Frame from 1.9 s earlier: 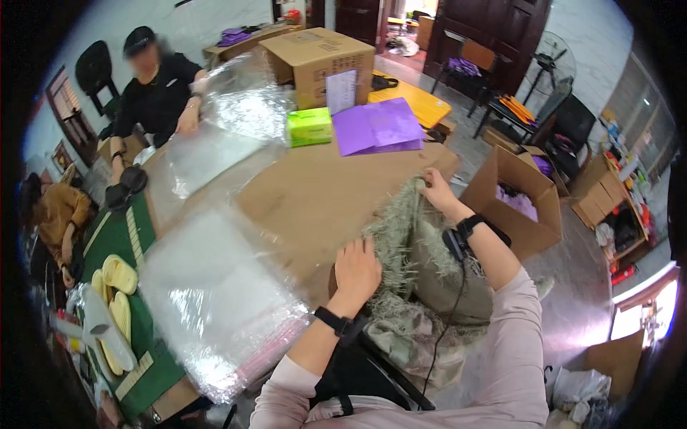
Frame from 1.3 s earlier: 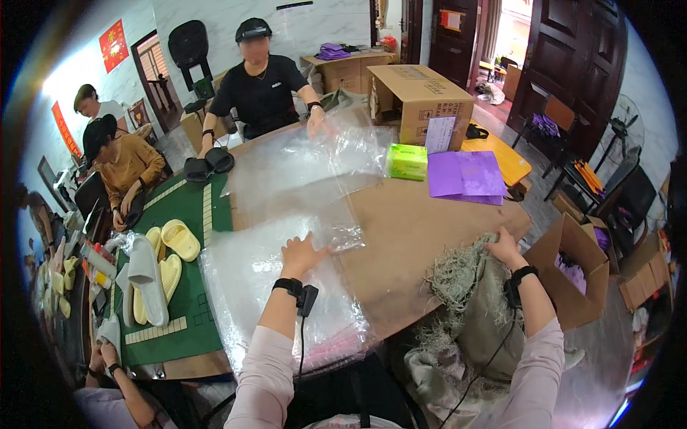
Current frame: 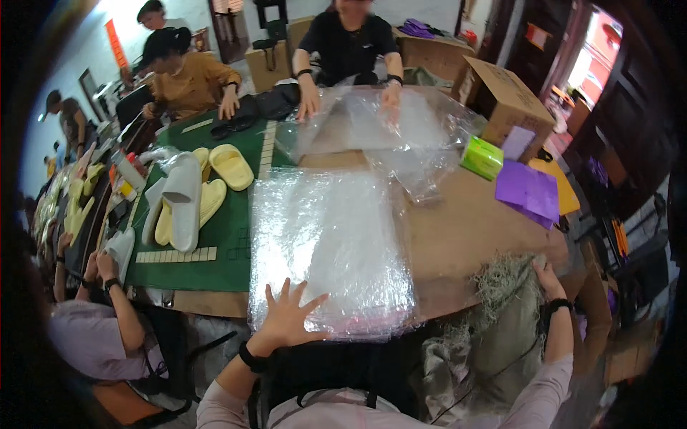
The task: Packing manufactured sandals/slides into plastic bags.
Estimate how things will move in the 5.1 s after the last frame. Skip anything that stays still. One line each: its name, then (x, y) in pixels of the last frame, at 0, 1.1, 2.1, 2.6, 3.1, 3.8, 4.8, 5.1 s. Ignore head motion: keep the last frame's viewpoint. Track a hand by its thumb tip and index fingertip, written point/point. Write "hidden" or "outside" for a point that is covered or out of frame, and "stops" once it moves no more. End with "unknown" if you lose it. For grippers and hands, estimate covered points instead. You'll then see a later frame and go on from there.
green woven sack: (496, 327) (499, 346) (481, 349) stops
stack of clear plastic bags: (327, 252) (331, 253) (318, 256) (311, 254) (318, 249) (326, 250) (308, 245) (308, 245)
pair of light grey slides: (119, 252) (119, 252) (119, 252) (119, 252) (119, 252) (119, 252) (119, 252) (167, 215)
left hand: (323, 332)/(319, 297) (304, 304)/(308, 280) (302, 303)/(299, 281) (317, 315)/(312, 289) (244, 255)/(228, 231) (285, 228)/(285, 201) (242, 235)/(232, 214) (188, 239)/(163, 233)
right hand: (537, 260)/(541, 261) (400, 360)/(401, 357) (386, 285)/(410, 261) (347, 302)/(342, 271) (321, 314)/(315, 285) (299, 323)/(291, 295) (307, 329)/(298, 299) (306, 327)/(297, 299)

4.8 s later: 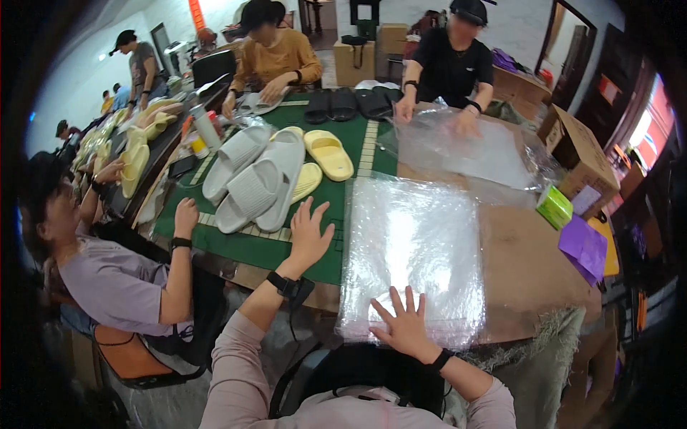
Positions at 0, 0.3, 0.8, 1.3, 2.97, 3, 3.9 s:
pair of light grey slides: (243, 180) (241, 185) (259, 196) (265, 226) (427, 278) (429, 278) (434, 277)
left hand: (331, 227)/(325, 203) (268, 215)/(243, 202) (274, 205)/(273, 200) (286, 216)/(285, 182) (390, 302)/(380, 276) (391, 303)/(381, 273) (406, 292)/(393, 273)
right hand: (371, 331)/(372, 302) (369, 330)/(369, 301) (372, 329)/(373, 300) (378, 327)/(381, 298) (374, 328)/(379, 300) (373, 328)/(378, 300) (441, 303)/(442, 289)

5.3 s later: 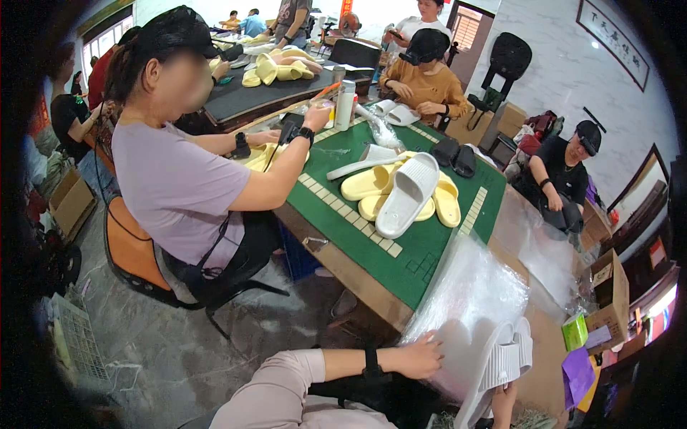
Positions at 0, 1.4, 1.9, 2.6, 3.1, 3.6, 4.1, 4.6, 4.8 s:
pair of light grey slides: (497, 367) (457, 389) (465, 379) (466, 354) (467, 353) (469, 354) (475, 338) (472, 345) (473, 347)
clear plastic bag: (472, 306) (469, 307) (470, 310) (474, 308) (476, 306) (475, 313) (475, 311) (475, 318) (478, 322)
left hand: (429, 374)/(435, 367) (454, 350)/(464, 337) (452, 358)/(467, 346) (453, 366)/(470, 356) (454, 366)/(472, 357) (448, 358)/(470, 344) (445, 359)/(466, 339) (437, 357)/(443, 330) (435, 357)/(444, 332)
right hand: (500, 379)/(507, 370) (460, 412)/(461, 397) (466, 394)/(471, 384) (463, 366)/(472, 353) (460, 363)/(472, 348) (469, 371)/(476, 361) (468, 345)/(484, 338) (431, 404)/(455, 377) (425, 397)/(450, 377)

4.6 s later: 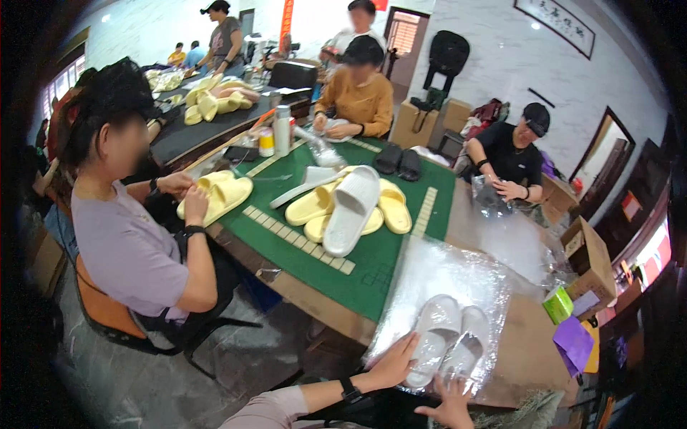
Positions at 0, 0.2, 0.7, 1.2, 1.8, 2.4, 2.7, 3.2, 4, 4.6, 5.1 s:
pair of light grey slides: (449, 343) (450, 345) (448, 340) (441, 326) (455, 311) (455, 307) (458, 301) (457, 305) (449, 304) (447, 309) (451, 317)
clear plastic bag: (445, 316) (449, 320) (447, 318) (442, 316) (451, 303) (451, 301) (453, 298) (452, 303) (447, 304) (447, 309) (452, 315)
left hand: (416, 361)/(416, 334) (414, 361)/(417, 336) (411, 355)/(420, 336) (407, 353)/(422, 337) (419, 355)/(418, 333) (419, 355)/(426, 343) (419, 359)/(426, 351) (417, 362)/(424, 354) (416, 365)/(423, 345) (411, 373)/(415, 333) (409, 361)/(416, 329)
right hand: (423, 407)/(440, 377) (415, 401)/(435, 378) (413, 389)/(437, 361) (431, 371)/(457, 351) (447, 361)/(452, 362) (441, 360)/(445, 362) (442, 349)/(447, 356) (460, 345)/(471, 333) (449, 342)/(450, 341) (442, 348)/(445, 348) (457, 346)/(469, 337)

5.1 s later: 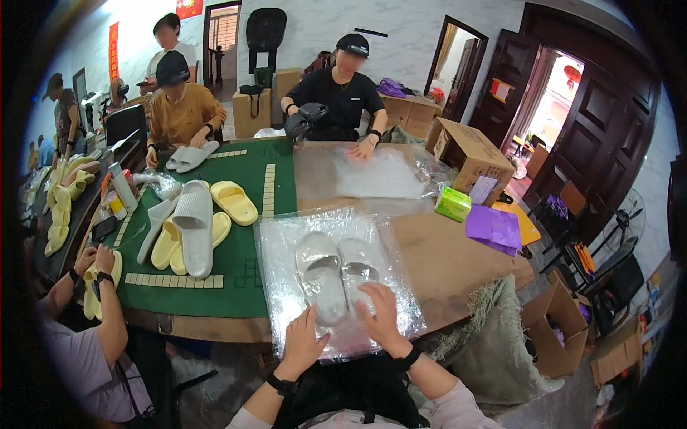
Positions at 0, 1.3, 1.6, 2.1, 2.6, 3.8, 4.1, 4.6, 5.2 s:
green woven sack: (494, 343) (494, 343) (494, 343) (494, 343) (494, 343) (468, 349) (491, 359) (487, 360) (479, 351)
pair of light grey slides: (341, 277) (372, 298) (482, 361) (475, 386) (463, 379) (446, 382) hidden hidden hidden
clear plastic bag: (341, 275) (374, 289) (485, 352) (476, 384) (463, 379) (446, 382) hidden hidden hidden
left hand: (328, 337)/(312, 306) (312, 348)/(306, 329) (313, 349)/(310, 330) (312, 349)/(308, 329) (311, 349)/(306, 330) (291, 351)/(286, 332) (313, 346)/(308, 328) (322, 350)/(313, 332) (329, 348)/(332, 326)
right hand: (356, 303)/(362, 289) (407, 329)/(393, 321) (521, 382)/(510, 374) (491, 399)/(486, 390) (497, 387)/(481, 380) (403, 411)/(402, 409) outside (415, 395)/(416, 404) (413, 395)/(419, 404)

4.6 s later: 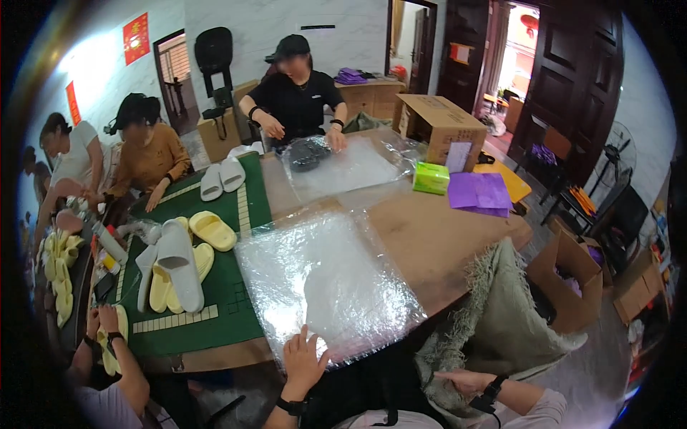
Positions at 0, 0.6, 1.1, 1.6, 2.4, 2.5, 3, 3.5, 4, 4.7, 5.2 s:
green woven sack: (499, 327) (490, 319) (498, 313) stops
pair of light grey slides: (172, 266) (172, 266) (172, 266) (172, 266) (172, 266) (191, 249) (206, 236) (204, 239) (196, 229) (195, 209) (229, 188)
left hand: (327, 352)/(315, 337) (333, 349)/(330, 328) (334, 350)/(328, 331) (313, 352)/(309, 339) (211, 311)/(181, 294) (209, 311)/(179, 296) (232, 292)/(203, 271) (217, 282)/(203, 275) (199, 279)/(187, 276) (194, 288)/(177, 281) (202, 297)/(195, 285)
right hand: (435, 376)/(440, 384) (433, 377)/(441, 385) (427, 326)/(432, 315) (397, 316)/(397, 290) (350, 354)/(336, 336) (350, 356)/(336, 339) (348, 355)/(333, 338) (347, 359)/(334, 342) (342, 351)/(328, 330) (340, 355)/(331, 338) (337, 357)/(325, 343)

